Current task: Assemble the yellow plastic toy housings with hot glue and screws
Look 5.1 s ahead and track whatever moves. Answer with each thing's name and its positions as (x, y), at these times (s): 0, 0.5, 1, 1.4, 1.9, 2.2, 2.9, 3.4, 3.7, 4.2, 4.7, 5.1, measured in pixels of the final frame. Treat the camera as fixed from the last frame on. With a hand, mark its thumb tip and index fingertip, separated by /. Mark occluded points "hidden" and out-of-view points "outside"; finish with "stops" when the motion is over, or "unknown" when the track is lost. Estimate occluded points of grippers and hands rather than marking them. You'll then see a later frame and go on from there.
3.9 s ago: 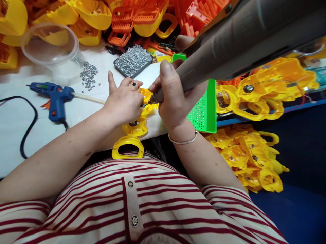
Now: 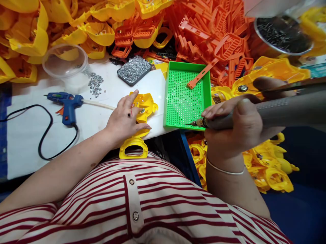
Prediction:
yellow toy housing with ring handle and wiring: (140, 122) (137, 122) (139, 122) (134, 122) (124, 118) (122, 117) (120, 120) (122, 117) (122, 117) (119, 118) (120, 119) (121, 120)
left hand: (146, 124)/(143, 112) (139, 133)/(140, 118) (137, 140)/(139, 128) (134, 140)/(135, 128) (127, 136)/(127, 124) (123, 133)/(124, 121) (125, 136)/(128, 125) (122, 134)/(120, 125) (121, 131)/(122, 124) (119, 130)/(123, 129) stops
right hand: (242, 102)/(244, 95) (276, 116)/outside unknown

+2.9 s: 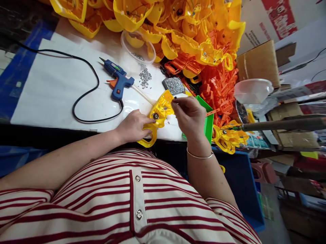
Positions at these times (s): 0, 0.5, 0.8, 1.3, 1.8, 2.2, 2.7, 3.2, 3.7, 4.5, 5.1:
left hand: (150, 131)/(155, 123) (149, 128)/(150, 120) (152, 125)/(153, 120) (151, 124)/(153, 124) (149, 125)/(151, 124) (149, 125)/(152, 123) (147, 125)/(149, 125) (146, 124)/(147, 124) (149, 124)/(152, 122) (149, 126)/(149, 120) (146, 126)/(152, 111)
right hand: (172, 103)/(172, 103) (163, 124)/(160, 123) (159, 124)/(155, 121) (158, 124)/(155, 119) (153, 127)/(150, 126) (152, 126)/(149, 127) (155, 122)/(154, 126) (152, 124)/(148, 123) (154, 122)/(149, 125) (155, 122)/(155, 125) (155, 125)/(152, 125)

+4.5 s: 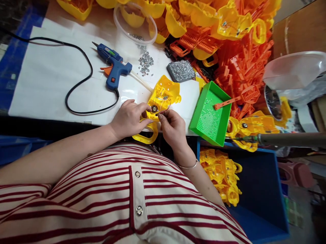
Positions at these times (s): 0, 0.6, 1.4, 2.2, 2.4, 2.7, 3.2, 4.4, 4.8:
left hand: (150, 118)/(150, 112) (147, 118)/(154, 101) (146, 118)/(153, 98) (146, 117)/(153, 99) (146, 118)/(152, 99) (146, 117)/(153, 99) (145, 117)/(152, 99) (145, 115)/(151, 96) (144, 116)/(151, 94)
right hand: (155, 113)/(156, 117) (156, 117)/(154, 118) (153, 118)/(153, 115) (153, 116)/(150, 116) (157, 117)/(153, 111) (162, 115)/(160, 112) (152, 116)/(150, 116) (151, 118)/(149, 114) (151, 125)/(146, 115)

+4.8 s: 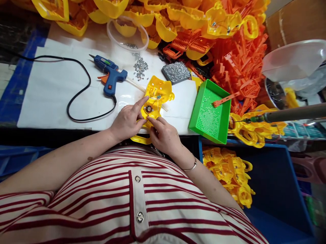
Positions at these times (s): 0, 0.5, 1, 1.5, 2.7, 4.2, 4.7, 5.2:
left hand: (142, 119)/(148, 98) (143, 120)/(147, 98) (141, 120)/(149, 98) (141, 119)/(146, 94) (142, 122)/(148, 97) (136, 121)/(138, 102) (138, 120)/(142, 109) (140, 120)/(140, 121)
right hand: (150, 127)/(145, 118) (158, 126)/(157, 106) (151, 133)/(144, 116) (164, 117)/(167, 106) (169, 108)/(164, 110) (140, 116)/(137, 106) (147, 117)/(143, 107) (140, 119)/(137, 105)

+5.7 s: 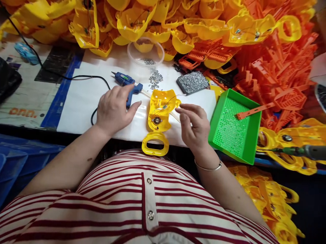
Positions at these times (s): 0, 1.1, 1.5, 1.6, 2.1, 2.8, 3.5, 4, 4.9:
blue hot glue gun with glue stick: (128, 86) (125, 85) (137, 76) (142, 73) (189, 37) (199, 113) (184, 116) stops
left hand: (139, 107)/(134, 91) (120, 100)/(115, 96) unknown
right hand: (179, 116)/(170, 111) (136, 107)/(138, 101) (148, 116)/(149, 108) (147, 115)/(147, 108) (154, 71)/(147, 72) (184, 119)/(181, 120) (174, 124)/(172, 127) (172, 125)/(171, 129) (173, 125)/(174, 131)

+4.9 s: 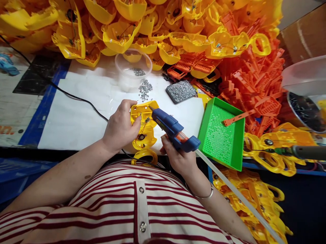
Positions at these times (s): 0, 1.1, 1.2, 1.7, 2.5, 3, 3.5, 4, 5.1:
yellow toy housing with ring handle and wiring: (143, 133) (143, 132) (143, 132) (142, 132) (140, 132) (125, 117) (136, 130) stops
blue hot glue gun with glue stick: (172, 127) (174, 124) (174, 124) (171, 125) (200, 124) (170, 117) (161, 134) stops
left hand: (136, 117)/(134, 104) (136, 116)/(133, 104) (136, 116)/(133, 104) (136, 116)/(132, 104) (131, 117)/(125, 103) (108, 101)/(96, 87) (125, 113)/(121, 101) (136, 113)/(137, 107) (131, 113)/(132, 114)
right hand: (162, 136)/(164, 141) (163, 136)/(162, 138) (163, 135)/(162, 137) (160, 136)/(160, 138) (183, 128)/(177, 130) (163, 118)/(163, 124) (157, 117)/(160, 113) (134, 105)/(139, 104) (124, 105)/(134, 113)

